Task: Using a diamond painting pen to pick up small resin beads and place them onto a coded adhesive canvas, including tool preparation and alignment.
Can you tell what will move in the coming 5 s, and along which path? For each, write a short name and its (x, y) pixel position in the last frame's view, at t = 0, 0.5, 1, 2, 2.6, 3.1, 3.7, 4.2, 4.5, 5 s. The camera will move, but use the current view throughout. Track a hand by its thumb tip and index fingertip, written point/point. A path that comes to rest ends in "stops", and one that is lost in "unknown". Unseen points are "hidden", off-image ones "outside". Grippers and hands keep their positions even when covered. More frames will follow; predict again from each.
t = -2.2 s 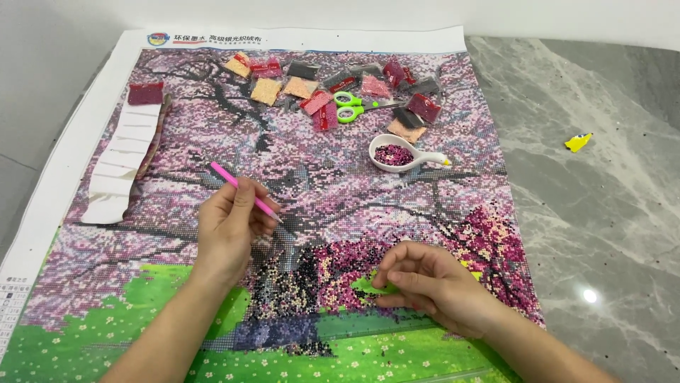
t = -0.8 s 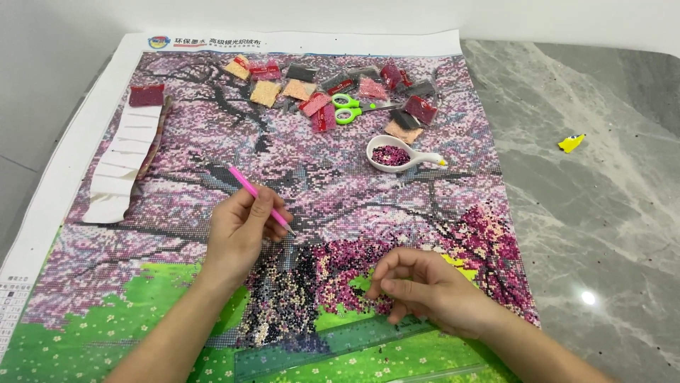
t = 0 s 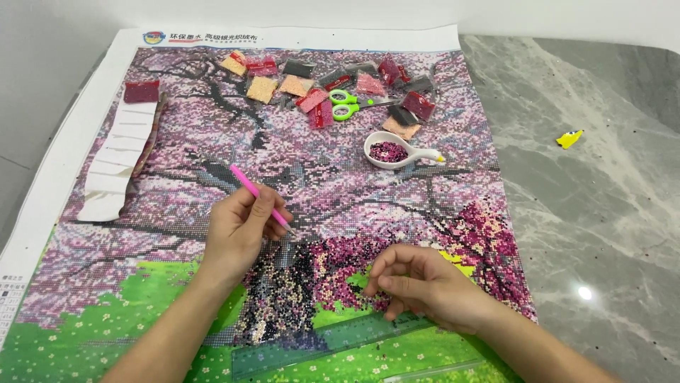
pink diamond painting pen: (261, 199) (264, 201) (273, 207) (292, 220) (297, 227) (293, 219) (286, 216) (288, 217) (294, 223) (287, 217)
left hand: (270, 195)/(284, 205) (273, 195)/(287, 207) (285, 206)/(294, 214) (307, 229)/(309, 226) (314, 236)/(314, 234) (311, 230)/(310, 227) (303, 223)/(308, 220) (305, 224)/(309, 223) (311, 229)/(316, 227) (305, 223)/(311, 223)

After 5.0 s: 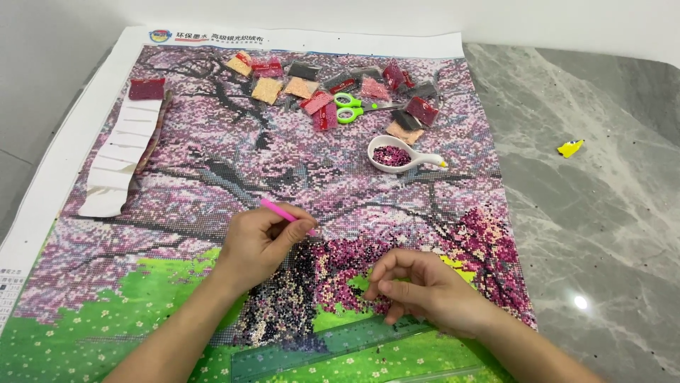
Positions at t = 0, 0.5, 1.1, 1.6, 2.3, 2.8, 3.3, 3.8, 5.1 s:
pink diamond painting pen: (290, 218) (291, 219) (322, 252) (324, 252) (334, 252) (334, 247) (334, 247) (335, 248) (329, 240)
left hand: (308, 225)/(313, 224) (309, 225)/(314, 226) (343, 263)/(347, 246) (346, 258)/(351, 241) (346, 258)/(356, 239) (342, 253)/(355, 237) (343, 253)/(355, 240) (345, 254)/(355, 239) (340, 249)/(347, 235)
right hand: (379, 287)/(372, 283) (379, 288)/(372, 284) (379, 286)/(371, 283) (380, 287)/(373, 283) (384, 272)/(386, 257) (368, 285)/(374, 248) (364, 286)/(366, 238) (363, 296)/(366, 238) (365, 294)/(366, 240)

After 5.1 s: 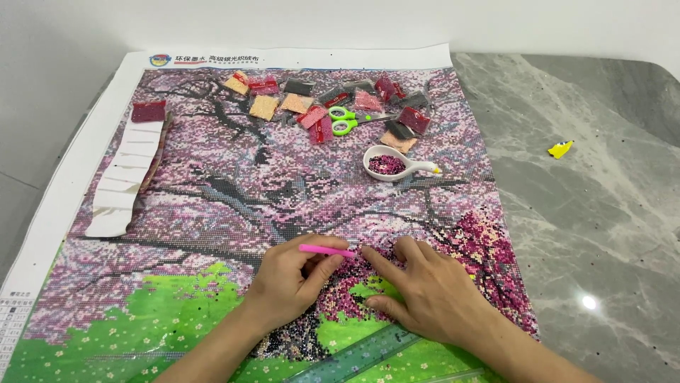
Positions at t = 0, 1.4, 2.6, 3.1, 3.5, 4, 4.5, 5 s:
pink diamond painting pen: (328, 251) (331, 255) (332, 256) (332, 257) (330, 260) (331, 260) (334, 262) (342, 280)
translucent green ruler: (345, 360) (345, 360) (345, 360) (345, 360) (351, 357) (361, 347) (365, 344) (365, 344)
small red wax square: hidden hidden hidden hidden hidden hidden (411, 280) (396, 293)
left hand: (339, 259)/(347, 246) (342, 264)/(350, 252) (343, 266)/(349, 256) (343, 265)/(352, 261) (343, 269)/(352, 257) (344, 271)/(353, 257) (344, 272)/(353, 259) (357, 289)/(368, 275)
right hand: (366, 303)/(365, 250) (366, 303)/(365, 251) (366, 299)/(369, 255) (369, 297)/(376, 260) (385, 283)/(387, 243) (421, 290)/(408, 257) (419, 280)/(400, 261) (396, 288)/(393, 263)

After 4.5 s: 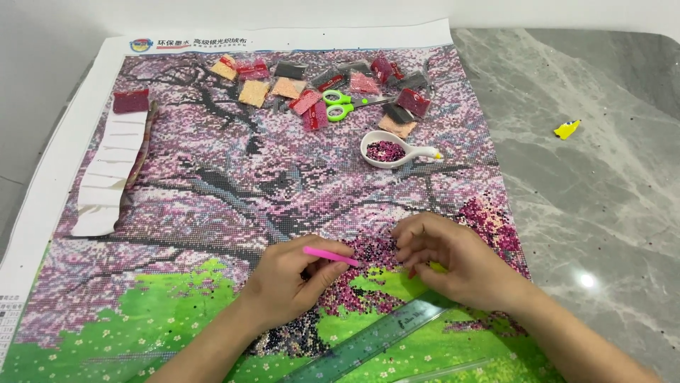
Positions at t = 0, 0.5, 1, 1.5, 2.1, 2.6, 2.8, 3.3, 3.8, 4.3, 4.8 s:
pink diamond painting pen: (331, 256) (341, 276) (366, 294) (375, 285) (394, 276) (392, 303) (378, 316) (371, 296) (360, 277) (345, 261) (344, 264)
small red wax square: (412, 272) (397, 285) (390, 287) (390, 287) hidden hidden hidden hidden hidden (384, 287) (382, 295)
left hand: (343, 267)/(352, 252) (357, 284)/(367, 270) (377, 299)/(383, 287) (384, 292)/(373, 294) (390, 299)/(383, 256) (393, 305)/(402, 286) (393, 311)/(405, 299) (393, 303)/(386, 298) (379, 284)/(371, 282) (357, 263)/(356, 262) (353, 260)/(353, 261)
right hand: (420, 272)/(401, 253) (397, 280)/(394, 254) (390, 277)/(385, 277) (397, 282)/(383, 277) (393, 283)/(385, 283) (386, 286)/(377, 283) (383, 289)/(378, 286) (388, 286)/(377, 285) (389, 289)/(372, 282) (404, 291)/(372, 282) (378, 305)/(383, 296)

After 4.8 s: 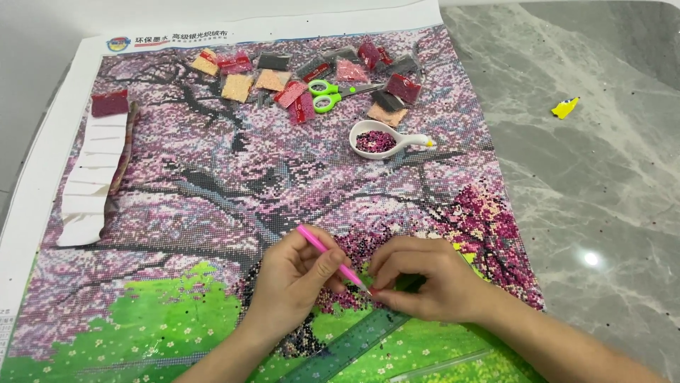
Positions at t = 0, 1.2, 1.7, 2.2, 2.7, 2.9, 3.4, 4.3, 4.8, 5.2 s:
pink diamond painting pen: (334, 260) (315, 271) (332, 271) (331, 260) (332, 260) (337, 269) (367, 333) (376, 337) (368, 322) (350, 300)
left hand: (343, 255)/(343, 256) (307, 264)/(314, 256) (339, 268)/(340, 268) (340, 256)/(340, 255) (343, 257)/(340, 256) (352, 268)/(346, 264) (388, 356)/(382, 337) (391, 357)/(393, 333) (386, 342)/(389, 315) (360, 303)/(363, 289)

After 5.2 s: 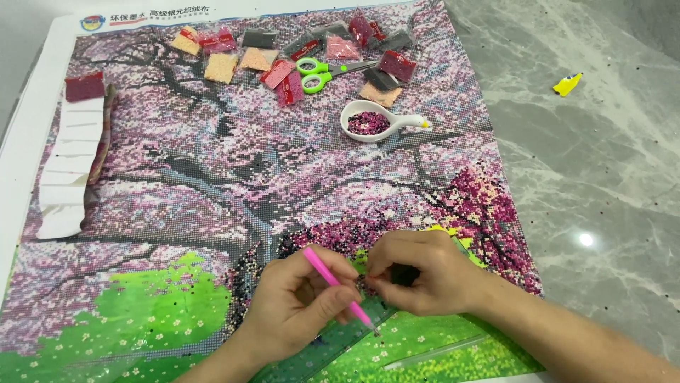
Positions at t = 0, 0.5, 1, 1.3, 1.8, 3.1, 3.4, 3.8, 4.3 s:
pink diamond painting pen: (341, 290) (318, 262) (311, 256) (312, 254) (312, 254) (323, 253) (324, 255) (324, 256) (370, 320)
left hand: (352, 293)/(355, 278) (330, 254)/(328, 255) (321, 246)/(324, 248) (320, 245)/(323, 247) (321, 245)/(323, 247) (335, 252)/(334, 250) (336, 253)/(334, 251) (335, 254)/(335, 252) (374, 355)/(380, 355)
right hand: (368, 280)/(376, 279) (366, 284)/(400, 283) (385, 267)/(392, 267) (381, 248)/(373, 246) (366, 298)/(359, 284) (371, 285)/(364, 285) (374, 283)/(365, 284) (374, 283)/(366, 284) (375, 271)/(372, 269)

